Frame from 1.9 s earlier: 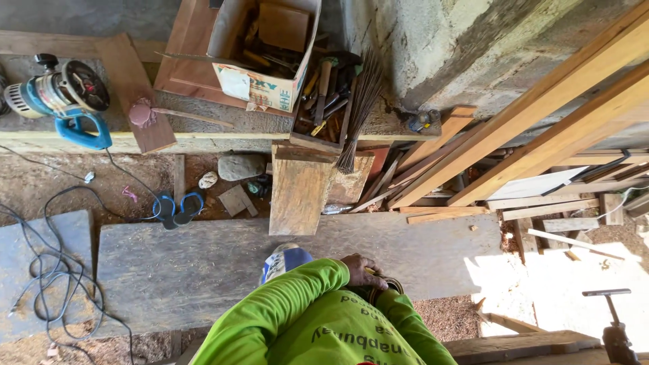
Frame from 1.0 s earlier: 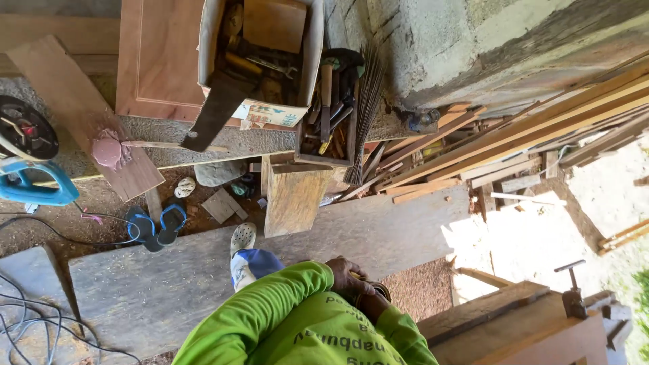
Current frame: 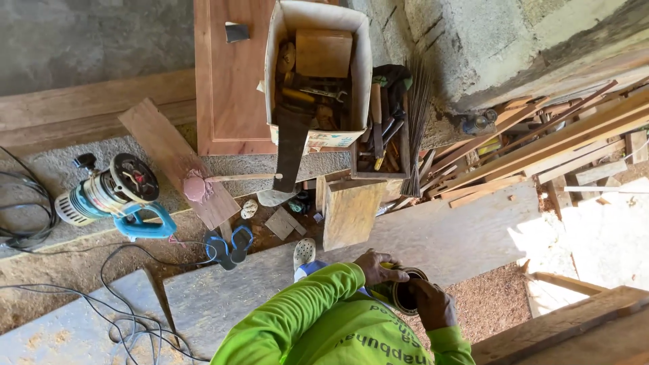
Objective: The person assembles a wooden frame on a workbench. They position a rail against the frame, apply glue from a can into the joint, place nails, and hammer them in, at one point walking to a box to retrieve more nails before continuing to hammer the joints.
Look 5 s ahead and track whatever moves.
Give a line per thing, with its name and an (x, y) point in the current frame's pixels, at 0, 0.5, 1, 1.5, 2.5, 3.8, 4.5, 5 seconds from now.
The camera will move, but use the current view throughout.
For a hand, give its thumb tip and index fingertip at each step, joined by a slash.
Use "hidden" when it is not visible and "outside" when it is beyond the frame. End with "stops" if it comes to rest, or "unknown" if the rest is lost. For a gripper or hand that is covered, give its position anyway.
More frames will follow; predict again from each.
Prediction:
small open tin can with yellow label: (404, 290) (419, 289) (502, 350) outside outside outside stops
left hand: (405, 279)/(397, 265) (431, 283)/(425, 270) (539, 352)/(525, 337) outside outside outside outside outside
right hand: (416, 288)/(413, 281) (443, 306)/(441, 298) outside outside outside outside outside outside

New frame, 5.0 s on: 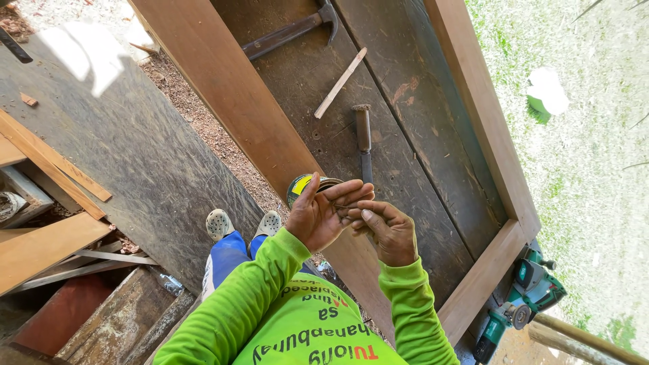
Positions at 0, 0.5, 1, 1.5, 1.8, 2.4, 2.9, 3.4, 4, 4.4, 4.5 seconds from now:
claw hammer: (294, 32) (294, 32) (294, 32) (294, 32) (294, 32) (294, 32) (294, 32) (302, 26) (311, 33) outside outside
bunch of small nails: (342, 211) (319, 203) (296, 198) (243, 186) (212, 163) hidden hidden hidden hidden hidden hidden
single small nail: hidden hidden hidden (263, 181) (259, 123) outside outside outside outside stops
left hand: (313, 173)/(360, 182) (297, 171)/(337, 172) (280, 176)/(311, 168) (230, 172)/(246, 152) (207, 140)/(226, 117) outside outside outside outside stops
right hand: (367, 214)/(360, 205) (354, 218)/(355, 200) (314, 216)/(314, 204) (272, 187)/(274, 183) (267, 127)/(262, 129) outside/(228, 6) outside outside/(288, 24) (289, 9)/(289, 18) outside outside

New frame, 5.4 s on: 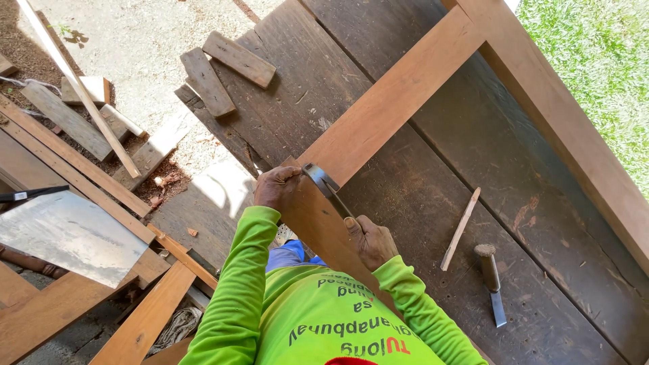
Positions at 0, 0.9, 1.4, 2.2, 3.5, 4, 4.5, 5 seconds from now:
left hand: (299, 177)/(299, 170) (299, 178)/(300, 171) (286, 169)/(288, 165) (279, 167)/(284, 164) (278, 167)/(283, 165) (278, 166)/(284, 166) stops

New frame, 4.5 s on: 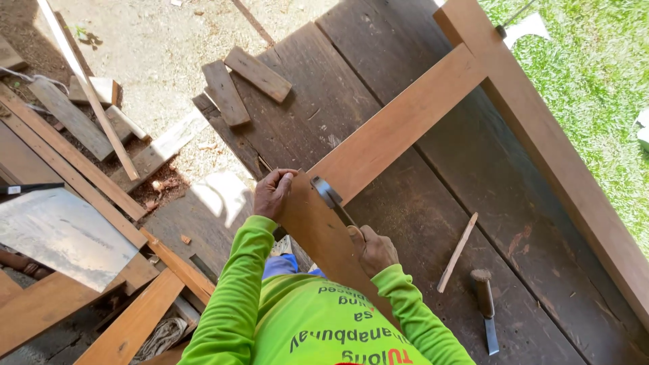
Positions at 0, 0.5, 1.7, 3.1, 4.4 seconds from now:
claw hammer: (336, 205) (336, 203) (349, 182) (368, 227) (358, 224)
left hand: (288, 172)/(295, 172) (286, 170)/(293, 170) (331, 203)/(343, 187) (324, 202)/(323, 199) (324, 204)/(324, 200)
right hand: (351, 229)/(361, 239) (352, 227)/(363, 238) (335, 222)/(338, 222) (369, 258)/(375, 267) (370, 256)/(373, 262)

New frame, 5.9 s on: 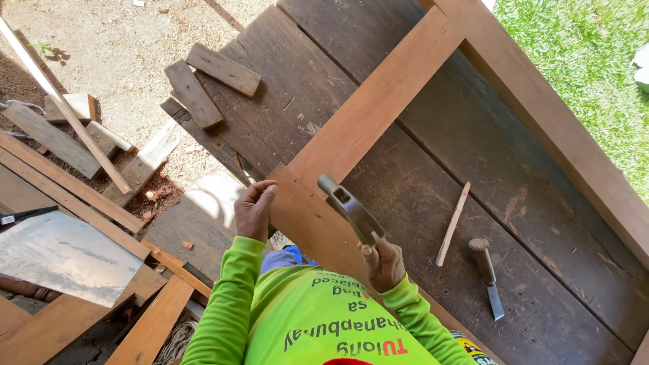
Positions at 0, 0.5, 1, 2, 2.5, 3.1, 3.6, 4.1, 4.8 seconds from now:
claw hammer: (354, 213) (340, 215) (341, 204) (335, 211) (334, 211) (357, 199) (421, 204) (406, 201) (410, 143)
bunch of small nails: hidden hidden (263, 214) (264, 214) (268, 223) (336, 224) (402, 237) hidden hidden
left hand: (273, 188)/(275, 184) (254, 189)/(261, 184) (262, 205)/(260, 181) (262, 211)/(261, 184) (260, 211)/(268, 188) (312, 194)/(344, 187) (380, 207)/(418, 204) (404, 199)/(435, 207) (408, 138)/(437, 152)
right hand: (364, 244)/(362, 241) (356, 245)/(357, 233) (354, 233)/(360, 240) (351, 236)/(363, 243) (351, 239)/(365, 247) (354, 241)/(359, 237) (408, 252)/(412, 247) (423, 235)/(425, 229) (416, 177)/(420, 175)

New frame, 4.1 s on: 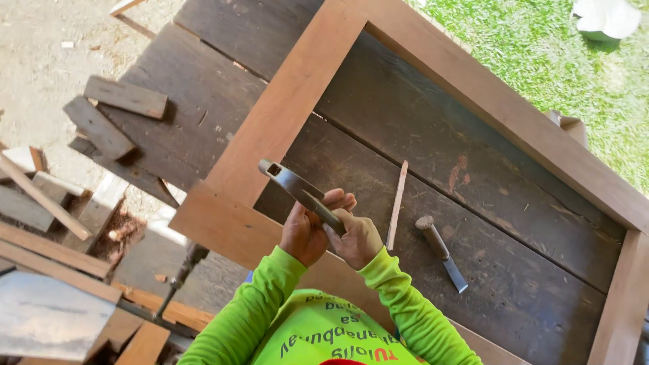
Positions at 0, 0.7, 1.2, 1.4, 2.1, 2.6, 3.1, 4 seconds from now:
claw hammer: (304, 197) (303, 138) (330, 119) (327, 117) (345, 108) (364, 90) (385, 94) outside
left hand: (305, 195)/(338, 197) (299, 134)/(330, 142) (305, 111)/(345, 123) (306, 107)/(345, 121) (311, 124)/(329, 131) (335, 114)/(335, 119) outside outside
right hand: (327, 227)/(328, 221) (314, 170)/(319, 168) (329, 156)/(330, 152) (329, 152)/(331, 152) (333, 140)/(334, 142) (344, 118)/(342, 122) (377, 129)/(384, 114) (383, 22)/outside

